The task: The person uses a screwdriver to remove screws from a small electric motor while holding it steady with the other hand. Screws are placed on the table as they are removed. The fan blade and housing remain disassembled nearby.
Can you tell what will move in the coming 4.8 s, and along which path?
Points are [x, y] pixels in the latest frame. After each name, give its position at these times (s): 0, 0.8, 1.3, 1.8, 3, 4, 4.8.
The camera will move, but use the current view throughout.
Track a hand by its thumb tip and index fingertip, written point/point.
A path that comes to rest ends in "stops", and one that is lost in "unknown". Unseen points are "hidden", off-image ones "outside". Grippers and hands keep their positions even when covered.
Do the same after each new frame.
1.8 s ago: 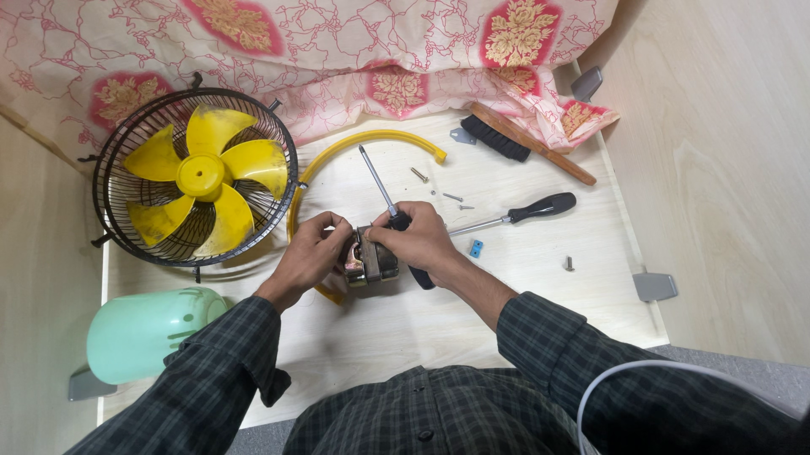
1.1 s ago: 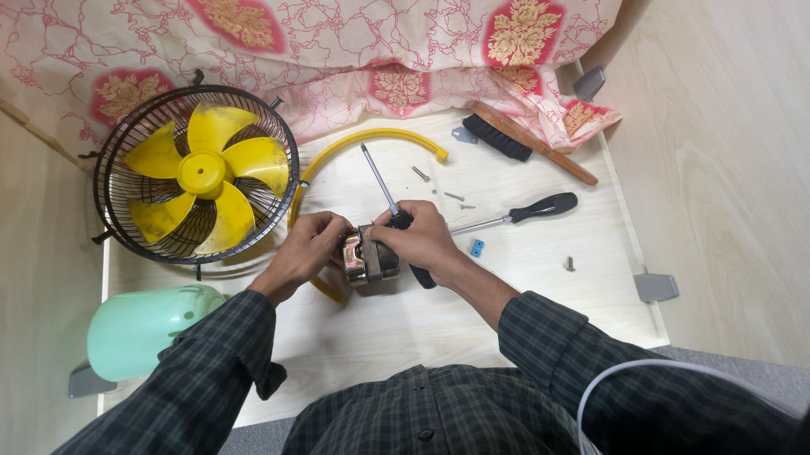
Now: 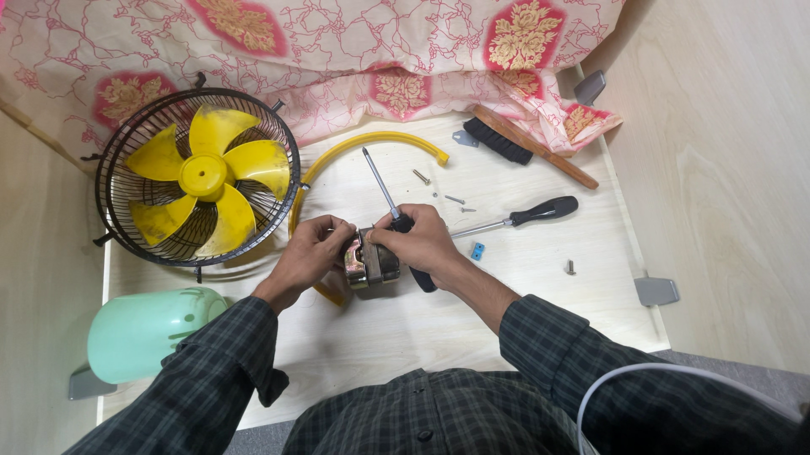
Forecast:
black-handled Phillips screwdriver: [401, 220] [400, 220] [400, 220] [401, 222] [400, 220] [458, 226] [456, 241]
right hand: [372, 236]/[376, 237] [373, 237]/[378, 237] [372, 236]/[376, 237] [373, 238]/[378, 237] [372, 237]/[375, 236] [459, 241]/[429, 225] [455, 256]/[427, 240]

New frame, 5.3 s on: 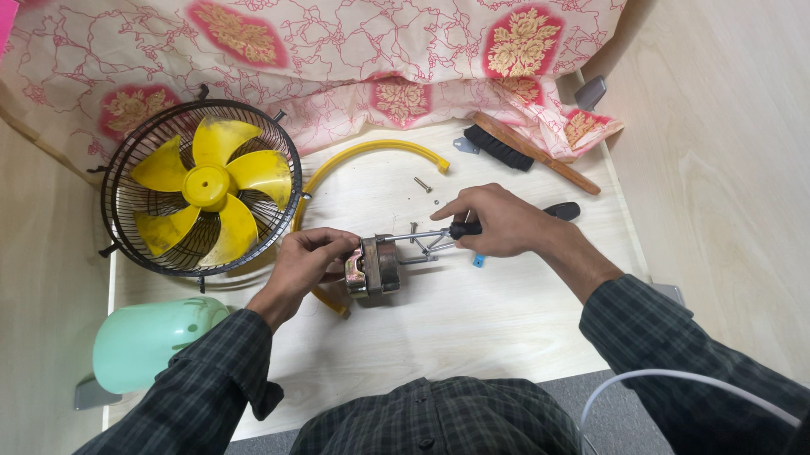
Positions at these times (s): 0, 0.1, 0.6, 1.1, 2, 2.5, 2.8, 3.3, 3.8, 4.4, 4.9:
black-handled Phillips screwdriver: [457, 230] [457, 229] [458, 233] [456, 228] [454, 225] [452, 220] [456, 225] [452, 207] [449, 203] [469, 204] [419, 203]
right hand: [459, 245]/[437, 221] [456, 246]/[439, 223] [457, 259]/[456, 234] [461, 239]/[450, 227] [462, 239]/[438, 228] [464, 229]/[445, 218] [458, 244]/[445, 228] [475, 210]/[446, 195] [449, 221]/[457, 196] [488, 214]/[476, 202] [399, 228]/[408, 215]

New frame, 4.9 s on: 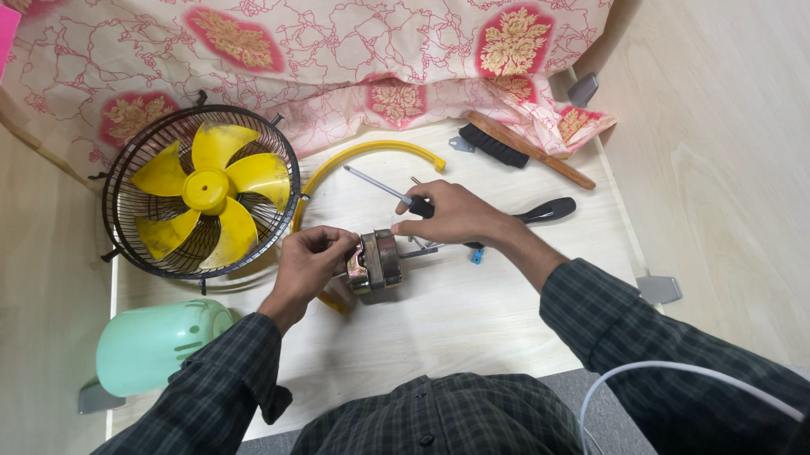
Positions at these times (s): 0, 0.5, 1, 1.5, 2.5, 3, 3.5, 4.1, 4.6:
black-handled Phillips screwdriver: [415, 205] [389, 222] [391, 228] [389, 227] [394, 225] [397, 224] [404, 224] stops
right hand: [396, 230]/[405, 218] [369, 242]/[381, 238] [369, 241]/[380, 244] [368, 239]/[381, 246] [372, 237]/[383, 240] [377, 236]/[390, 241] stops

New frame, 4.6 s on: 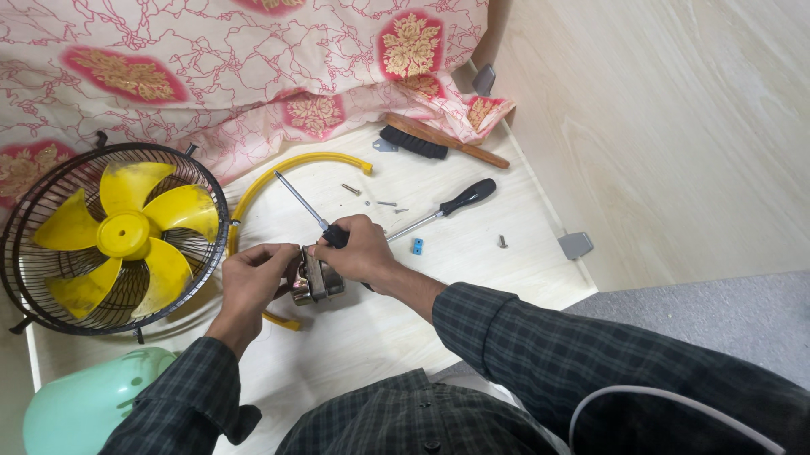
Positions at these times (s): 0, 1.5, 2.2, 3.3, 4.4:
black-handled Phillips screwdriver: [332, 234] [332, 233] [367, 208] [385, 223] [383, 225]
left hand: [290, 249]/[296, 252] [290, 255]/[298, 254] [284, 255]/[292, 255] [284, 266]/[292, 264] [283, 265]/[292, 263]
right hand: [310, 251]/[324, 254] [318, 254]/[330, 251] [387, 215]/[365, 209] [399, 232]/[385, 218] [395, 236]/[384, 224]

